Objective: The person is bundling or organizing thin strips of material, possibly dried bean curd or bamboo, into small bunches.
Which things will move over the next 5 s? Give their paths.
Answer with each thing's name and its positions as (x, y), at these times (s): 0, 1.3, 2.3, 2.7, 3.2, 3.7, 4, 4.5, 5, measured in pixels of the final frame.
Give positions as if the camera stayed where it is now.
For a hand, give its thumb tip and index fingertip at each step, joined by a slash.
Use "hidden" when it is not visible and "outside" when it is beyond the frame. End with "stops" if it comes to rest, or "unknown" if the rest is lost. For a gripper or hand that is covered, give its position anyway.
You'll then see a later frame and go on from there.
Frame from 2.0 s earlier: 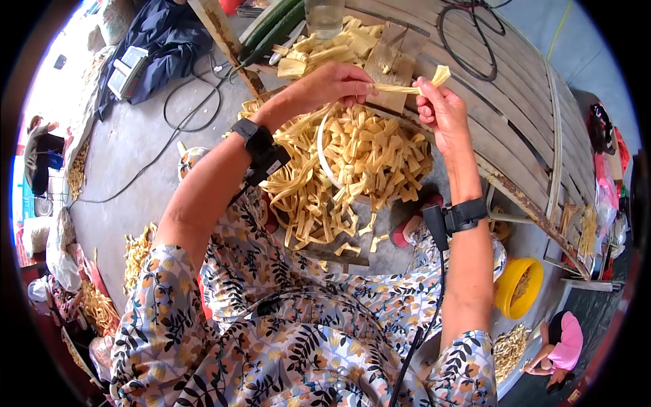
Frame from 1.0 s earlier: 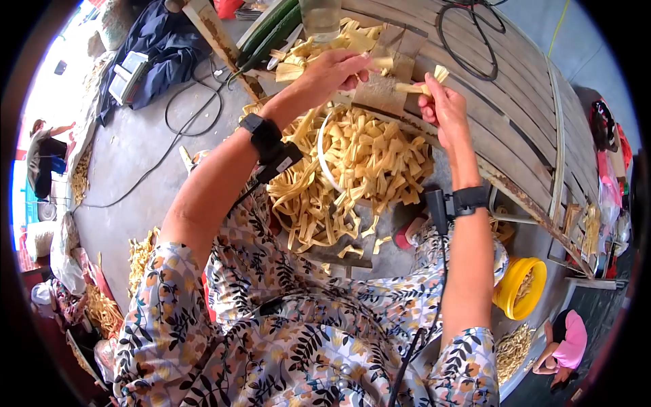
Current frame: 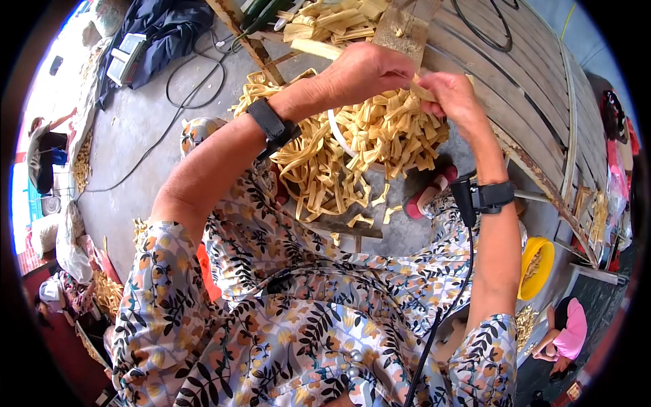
pale yellow bean curd strip: (419, 91) (409, 67) (397, 60) (390, 58) (420, 58) (423, 61) (410, 67) (417, 58) (418, 54)
left hand: (406, 84)/(405, 76) (392, 56)/(396, 61) (393, 62)/(394, 47) (394, 59)/(395, 52) (404, 62)/(405, 68) (404, 76)/(394, 87) (393, 67)/(391, 84) (404, 63)/(408, 76) (414, 60)/(417, 75)
right hand: (421, 81)/(417, 87) (411, 71)/(414, 65) (406, 72)/(407, 68) (397, 72)/(398, 73) (449, 49)/(448, 52) (408, 65)/(407, 61) (426, 58)/(424, 64) (425, 50)/(421, 53) (429, 41)/(425, 49)

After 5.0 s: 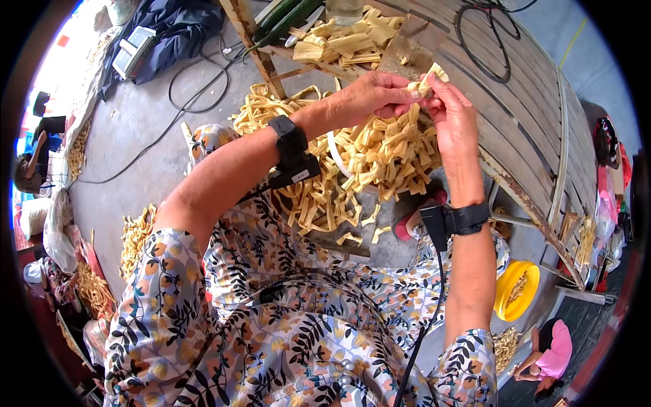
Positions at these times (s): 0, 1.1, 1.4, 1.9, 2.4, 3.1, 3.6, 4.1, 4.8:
pale yellow bean curd strip: (421, 86) (423, 87) (412, 82) (424, 38) (413, 43) (364, 33) hidden hidden hidden
long yellow bean curd strip: hidden hidden hidden hidden hidden hidden hidden (316, 163) (323, 142)
left hand: (417, 92)/(418, 106) (401, 96)/(398, 108) (399, 87)/(399, 97) (402, 26)/(399, 31) (393, 37)/(392, 43) (365, 33)/(364, 20) (327, 94)/(322, 99) (315, 170)/(311, 165) (361, 79)/(361, 93)
right hand: (433, 76)/(428, 82) (413, 91)/(411, 85) (424, 78)/(423, 77) (452, 46)/(445, 48) (436, 51)/(433, 59) (435, 141)/(438, 148) (429, 135)/(429, 136) (401, 137)/(398, 136) (347, 154)/(350, 114)

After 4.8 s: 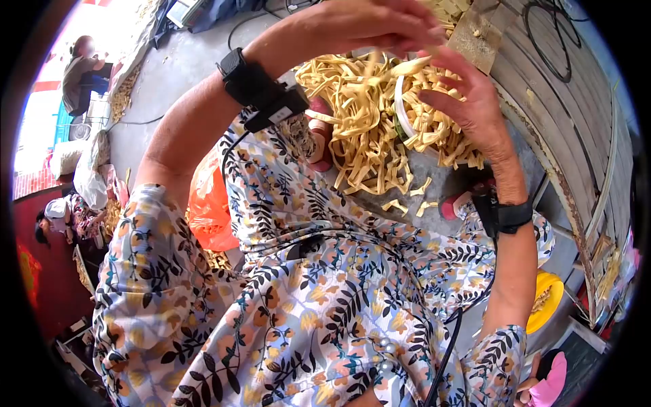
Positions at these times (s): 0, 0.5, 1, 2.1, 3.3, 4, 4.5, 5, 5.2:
long yellow bean curd strip: (407, 67) (420, 111) (428, 143) (456, 109) (460, 97) (471, 92) (470, 75) (480, 81) (485, 70)

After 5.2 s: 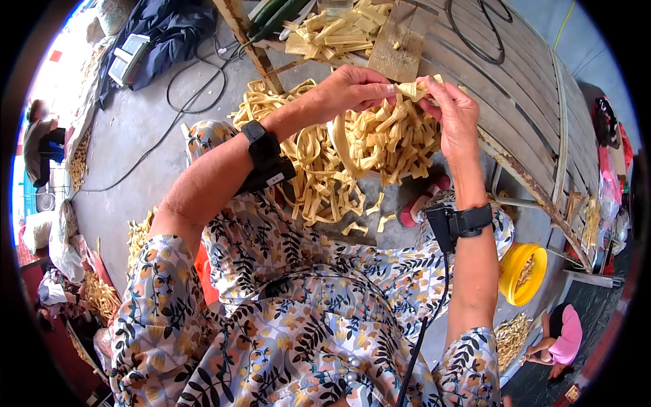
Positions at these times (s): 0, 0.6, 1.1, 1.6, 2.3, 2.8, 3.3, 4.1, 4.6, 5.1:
long yellow bean curd strip: (407, 91) (409, 62) (405, 37) (406, 20) (411, 20) (412, 21) (339, 54) (406, 55) (403, 98) (408, 75)
left hand: (393, 88)/(392, 103) (395, 65)/(394, 76) (389, 33)/(387, 44) (390, 20)/(391, 27) (396, 17)/(394, 25) (402, 16)/(396, 21) (388, 15)/(388, 24) (393, 53)/(398, 53) (399, 72)/(397, 72) (403, 72)/(418, 91)
right hand: (431, 79)/(422, 78) (413, 63)/(410, 56) (436, 33)/(426, 38) (441, 23)/(428, 27) (446, 22)/(440, 22) (448, 25)/(441, 26) (446, 42)/(441, 51) (455, 44)/(449, 43) (399, 101)/(394, 113) (399, 73)/(398, 60)

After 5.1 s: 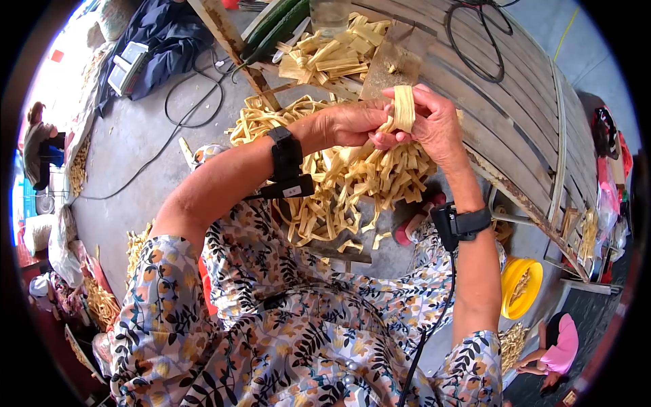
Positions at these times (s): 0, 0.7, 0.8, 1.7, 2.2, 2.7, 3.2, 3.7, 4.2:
long yellow bean curd strip: (403, 108) (401, 101) (405, 98) (409, 87) (403, 45) (405, 43) (370, 40) (409, 118) (403, 131)
left hand: (398, 107)/(412, 123) (404, 101)/(396, 99) (401, 92)/(399, 96) (393, 83)/(396, 97) (374, 38)/(374, 42) (380, 38)/(378, 41) (368, 47)/(371, 52) (409, 123)/(410, 115) (377, 93)/(389, 98)
right hand: (393, 108)/(394, 92) (404, 106)/(405, 100) (417, 99)/(416, 95) (425, 84)/(422, 84) (433, 52)/(431, 55) (437, 49)/(435, 55) (439, 69)/(432, 81) (409, 100)/(404, 111) (402, 158)/(391, 159)

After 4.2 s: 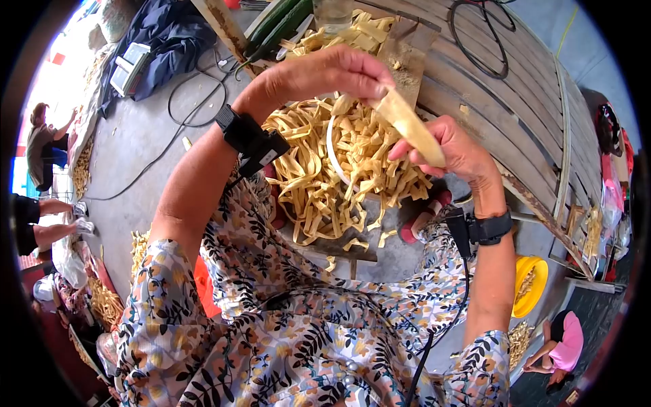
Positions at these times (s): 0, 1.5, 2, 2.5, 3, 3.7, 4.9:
long yellow bean curd strip: (409, 124) (416, 91) (415, 93) (421, 88) (405, 92) (411, 38) (405, 139)
left hand: (381, 86)/(394, 91) (408, 84)/(408, 102) (402, 100)/(399, 117) (398, 100)/(398, 115) (388, 91)/(389, 107) (392, 34)/(390, 38) (393, 131)/(399, 121)
right hand: (408, 152)/(397, 153) (438, 82)/(439, 80) (428, 78)/(413, 80) (407, 92)/(403, 86) (421, 81)/(421, 84) (436, 41)/(435, 45) (409, 107)/(399, 125)

